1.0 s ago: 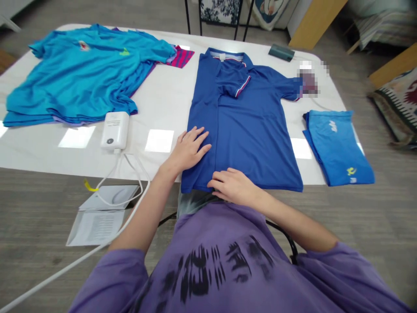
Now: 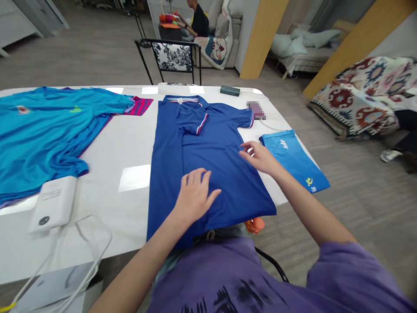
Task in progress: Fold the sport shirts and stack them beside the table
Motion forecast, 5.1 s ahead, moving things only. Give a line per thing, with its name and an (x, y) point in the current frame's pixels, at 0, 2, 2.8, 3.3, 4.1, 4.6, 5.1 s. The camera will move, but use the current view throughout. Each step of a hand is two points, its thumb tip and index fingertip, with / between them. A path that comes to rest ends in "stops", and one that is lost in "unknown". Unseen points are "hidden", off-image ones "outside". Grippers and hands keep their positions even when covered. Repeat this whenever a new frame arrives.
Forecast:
navy blue polo shirt: (205, 161) (178, 176) (182, 156) (180, 163) (180, 174) (186, 199) (182, 187)
left hand: (219, 189)/(211, 174) (188, 237)/(201, 223) (187, 203)/(191, 177) (191, 206)/(193, 181) (143, 251)/(166, 231) (148, 311)/(165, 299) (121, 172)/(126, 170)
right hand: (239, 154)/(239, 148) (151, 115)/(150, 106) (196, 94)/(196, 95) (188, 136)/(187, 128) (228, 221)/(208, 215) (247, 260)/(232, 259) (230, 157)/(231, 153)

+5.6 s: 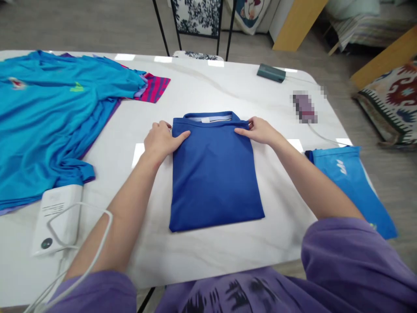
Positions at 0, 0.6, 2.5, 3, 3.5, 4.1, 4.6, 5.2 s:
navy blue polo shirt: (215, 174) (217, 174) outside (338, 201) (351, 192) stops
turquoise T-shirt with green logo: (42, 117) (42, 117) (42, 117) (42, 117) (42, 117) (50, 128) (53, 123) (179, 161)
left hand: (189, 133)/(170, 130) (217, 163)/(208, 143) unknown
right hand: (234, 131)/(243, 127) (244, 121)/(249, 119) unknown

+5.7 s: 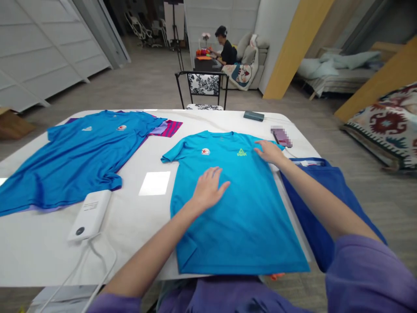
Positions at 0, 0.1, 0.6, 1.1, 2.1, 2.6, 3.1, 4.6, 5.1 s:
turquoise T-shirt with green logo: (231, 200) (232, 200) (222, 206) (222, 207) (220, 195) (219, 194) (219, 194) (179, 206) (210, 213)
left hand: (230, 186)/(225, 174) (213, 183)/(207, 170) (187, 245)/(188, 216) (189, 188)/(193, 175) (184, 152)/(173, 142) (182, 152)/(172, 142) (177, 147)/(171, 142) (140, 262)/(140, 258) (220, 282)/(225, 265)
right hand: (256, 151)/(254, 144) (245, 156)/(246, 146) (238, 197)/(237, 174) (250, 179)/(251, 163) (249, 150)/(256, 141) (249, 149)/(256, 141) (251, 147)/(256, 140) (150, 134)/(158, 138) unknown

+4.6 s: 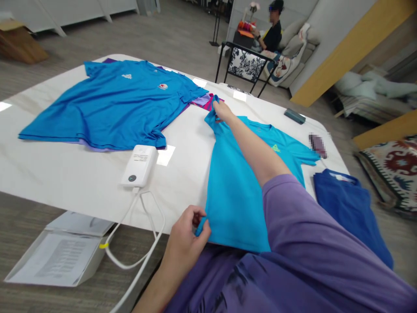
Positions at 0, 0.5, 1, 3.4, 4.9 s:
turquoise T-shirt with green logo: (241, 183) (281, 194) (269, 190) (266, 189) (252, 188)
left hand: (205, 221)/(205, 217) (277, 257)/(282, 244) (262, 233)/(266, 207) (294, 256)/(304, 259) (217, 241)/(230, 229)

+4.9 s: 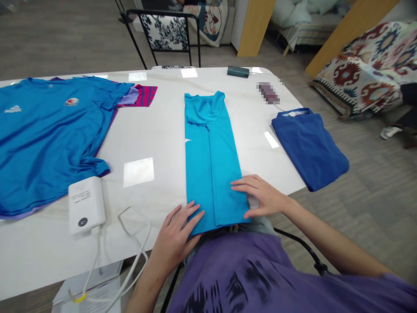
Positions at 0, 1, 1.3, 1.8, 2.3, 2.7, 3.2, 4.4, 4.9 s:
turquoise T-shirt with green logo: (212, 165) (231, 191) (217, 154) (214, 158) (213, 155) (297, 112) (344, 144) (322, 147) (322, 147)
blue T-shirt with white logo: (46, 139) (46, 139) (46, 139) (46, 139) (46, 139) (46, 139) hidden outside (10, 147)
left hand: (199, 229)/(205, 213) (242, 257)/(244, 241) (195, 114)/(193, 116) (207, 139)/(201, 130) (200, 131)/(191, 130) (365, 105)/(314, 56) (348, 110)/(330, 96) (80, 174)/(74, 176) (33, 164)/(41, 166)
right hand: (244, 218)/(231, 189) (321, 226)/(298, 217) (233, 112)/(231, 114) (217, 134)/(216, 123) (229, 122)/(228, 117) outside/(377, 80) (394, 100)/(398, 92) (140, 126)/(144, 125) (104, 109)/(103, 108)

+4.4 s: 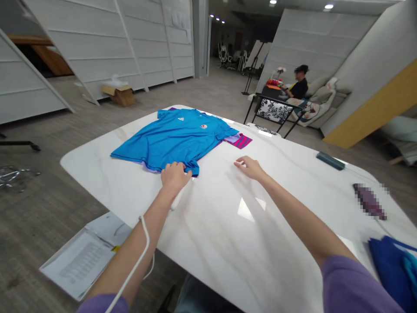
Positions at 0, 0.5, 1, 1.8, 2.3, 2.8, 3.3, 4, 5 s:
blue T-shirt with white logo: (173, 139) (176, 139) (194, 154) (269, 237) (257, 233) (255, 230) (274, 230) (265, 234) (270, 224)
left hand: (190, 171)/(185, 169) (184, 156)/(184, 157) (239, 187)/(240, 188) (286, 198)/(282, 184) (248, 185)/(238, 172) (243, 159)/(232, 151) (254, 196)/(246, 179) (271, 172)/(266, 162) (253, 165)/(240, 154)
right hand: (235, 163)/(236, 163) (219, 139)/(217, 139) (259, 143)/(253, 141) (321, 202)/(324, 194) (323, 194)/(329, 191) (338, 198)/(353, 202) (322, 253)/(329, 229) (323, 197)/(322, 188) (357, 213)/(368, 205)

